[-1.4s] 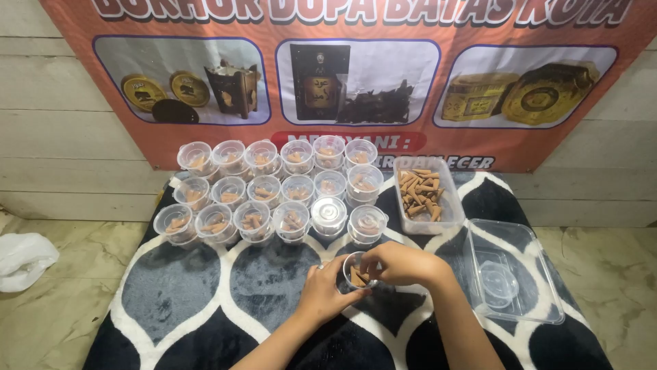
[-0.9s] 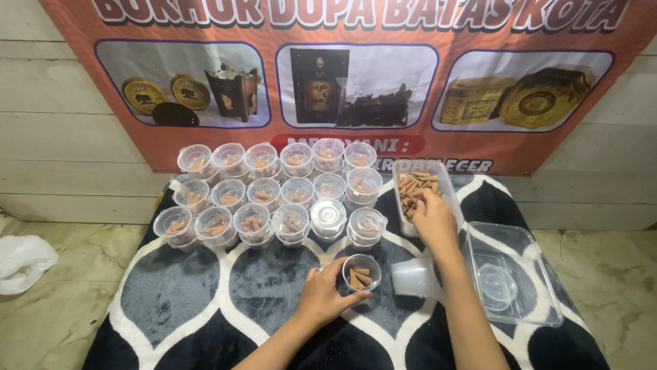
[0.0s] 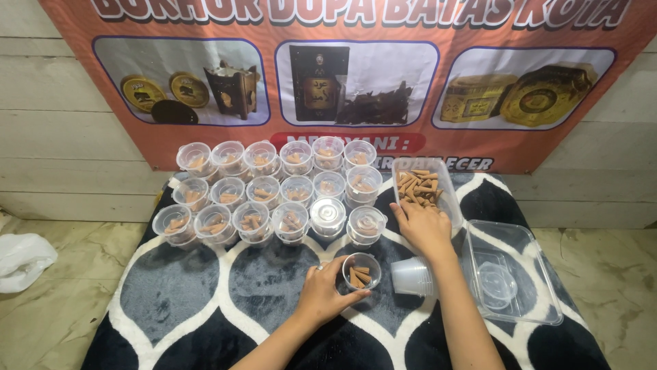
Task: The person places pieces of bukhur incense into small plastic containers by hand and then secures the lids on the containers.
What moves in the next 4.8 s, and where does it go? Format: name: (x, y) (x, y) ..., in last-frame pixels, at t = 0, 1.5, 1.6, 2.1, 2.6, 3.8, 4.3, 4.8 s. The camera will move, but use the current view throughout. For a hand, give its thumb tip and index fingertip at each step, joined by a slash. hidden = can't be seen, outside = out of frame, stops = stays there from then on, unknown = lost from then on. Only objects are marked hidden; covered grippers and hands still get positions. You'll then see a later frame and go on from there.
brown incense cone: hidden hidden hidden (420, 198) (372, 253) (355, 274) hidden hidden
right hand: (394, 204)/(398, 210) (391, 217)/(404, 210) (397, 213)/(406, 209) (414, 212)/(421, 207) (383, 251)/(384, 268) (354, 277)/(378, 293) (409, 241)/(415, 256) (505, 257)/(498, 256)

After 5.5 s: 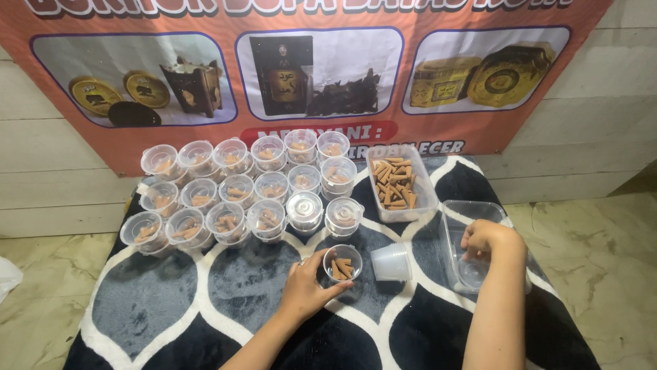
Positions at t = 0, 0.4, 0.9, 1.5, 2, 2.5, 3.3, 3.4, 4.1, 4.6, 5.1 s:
round clear plastic lid: (472, 263) (472, 253) (470, 231) (472, 234) (477, 236) (464, 241) (386, 246) (367, 252) (348, 267) (347, 273) (330, 271)
left hand: (352, 285)/(335, 251) (353, 285)/(334, 251) (352, 284)/(334, 250) (351, 285)/(334, 251) (351, 285)/(333, 250) (351, 285)/(333, 251) (353, 287)/(331, 257) (354, 285)/(332, 256) (356, 294)/(336, 248) (355, 306)/(346, 267) (323, 263)/(331, 251)
right hand: (474, 255)/(463, 250) (486, 238)/(472, 242) (498, 223)/(491, 228) (496, 224)/(491, 230) (493, 223)/(488, 226) (491, 226)/(487, 236) (389, 223)/(383, 226) (367, 230)/(365, 233) (354, 247)/(358, 250) (358, 247)/(360, 254) (335, 261)/(332, 253)

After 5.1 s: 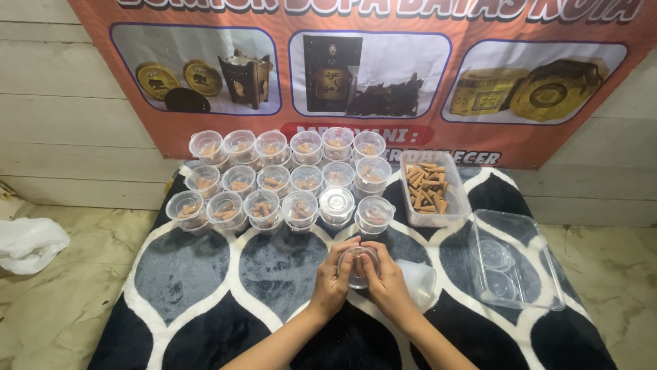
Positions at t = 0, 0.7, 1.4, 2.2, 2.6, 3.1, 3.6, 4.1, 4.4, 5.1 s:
small clear plastic cup: (358, 267) (358, 267) (358, 270) (353, 267) (356, 269) (355, 270) (361, 255) (357, 265) (358, 266) (370, 256)
round clear plastic lid: (358, 264) (357, 263) (358, 266) (353, 264) (356, 266) (355, 267) (361, 252) (357, 262) (358, 263) (370, 253)
left hand: (350, 257)/(358, 246) (359, 256)/(358, 246) (360, 255)/(362, 247) (356, 255)/(351, 248) (359, 255)/(356, 251) (360, 255)/(357, 251) (353, 254)/(346, 240) (356, 254)/(355, 241) (359, 255)/(358, 242) (366, 262)/(361, 249)
right hand: (362, 256)/(358, 248) (363, 256)/(355, 247) (363, 254)/(358, 255) (361, 256)/(364, 256) (360, 258)/(352, 249) (360, 257)/(351, 251) (375, 251)/(366, 235) (360, 257)/(357, 245) (361, 258)/(360, 247) (380, 249)/(377, 239)

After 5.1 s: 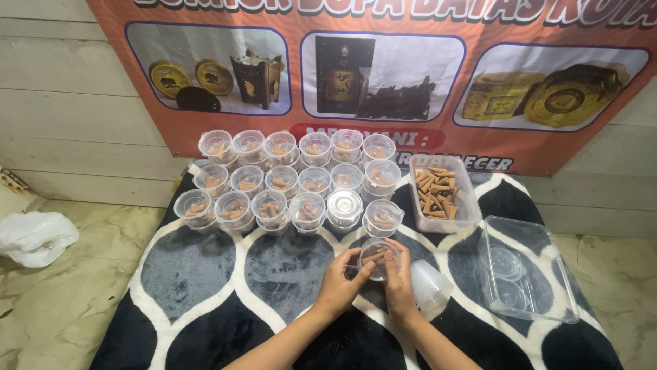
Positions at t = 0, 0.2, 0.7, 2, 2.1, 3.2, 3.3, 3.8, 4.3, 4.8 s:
small clear plastic cup: (378, 259) (362, 260) (365, 270) (363, 263) (362, 265) (374, 260) (366, 261) (365, 268) (367, 267) (372, 263)
round clear plastic lid: (378, 256) (362, 257) (365, 267) (363, 261) (362, 263) (374, 258) (366, 259) (365, 265) (367, 264) (373, 260)
left hand: (373, 265)/(368, 252) (354, 251)/(354, 238) (365, 258)/(361, 249) (357, 256)/(351, 244) (358, 255)/(352, 244) (367, 264)/(357, 247) (357, 257)/(352, 244) (362, 261)/(358, 247) (366, 263)/(359, 247) (369, 265)/(359, 248)
right hand: (387, 253)/(385, 242) (372, 260)/(375, 245) (366, 263)/(364, 254) (364, 263)/(367, 244) (364, 263)/(367, 246) (378, 260)/(383, 245) (376, 260)/(378, 254) (365, 266)/(365, 248) (368, 265)/(372, 251) (374, 263)/(380, 249)

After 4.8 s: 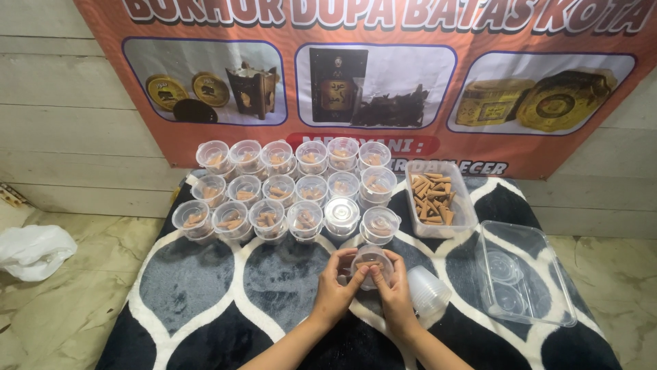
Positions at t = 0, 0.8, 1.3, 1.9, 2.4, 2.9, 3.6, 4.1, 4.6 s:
small clear plastic cup: (371, 267) (355, 274) (366, 267) (348, 259) (349, 230) (345, 181) (343, 177) stops
round clear plastic lid: (372, 264) (355, 271) (366, 264) (347, 257) (348, 228) (345, 177) (343, 172) stops
left hand: (367, 270)/(358, 253) (354, 262)/(353, 254) (360, 266)/(355, 251) (338, 257)/(329, 249) (326, 245)/(329, 225) (321, 190)/(327, 182) (328, 170)/(335, 181) (330, 167)/(336, 177) (335, 188)/(323, 171)
right hand: (372, 268)/(379, 253) (362, 270)/(356, 262) (374, 263)/(367, 254) (362, 287)/(368, 263) (361, 268)/(365, 239) (350, 199)/(365, 182) (345, 199)/(359, 176) (337, 198)/(353, 176) (367, 246)/(353, 228)

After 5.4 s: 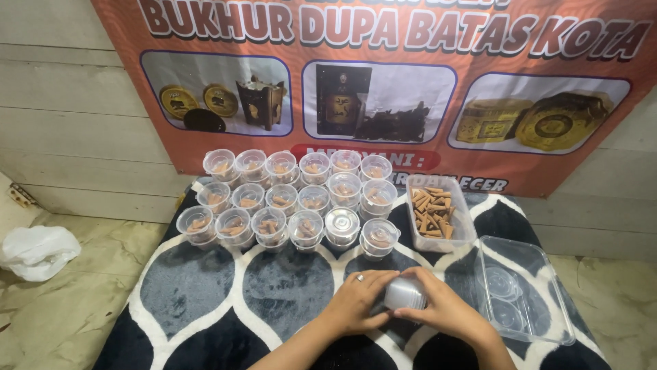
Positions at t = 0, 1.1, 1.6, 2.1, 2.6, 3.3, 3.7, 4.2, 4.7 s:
stack of empty plastic cups: (407, 294) (426, 276) (424, 278) (414, 285) stops
small clear plastic cup: (391, 295) (374, 285) (372, 292) (373, 290) (398, 341) (395, 318) (390, 301) (384, 293) (378, 288)
brown incense cone: hidden hidden hidden hidden hidden (420, 219) (401, 294) (380, 289) (375, 295)
left hand: (389, 316)/(397, 275) (372, 309)/(375, 262) (370, 317)/(374, 282) (371, 315)/(375, 281) (388, 369)/(411, 331) (392, 345)/(406, 294) (391, 323)/(392, 284) (388, 317)/(384, 277) (383, 306)/(378, 272)
right hand: (395, 314)/(401, 278) (420, 295)/(421, 260) (422, 297)/(427, 261) (430, 235)/(425, 225) (428, 224)/(422, 214) (427, 223)/(422, 218) (407, 301)/(395, 302) (391, 305)/(387, 307) (382, 300)/(383, 301)

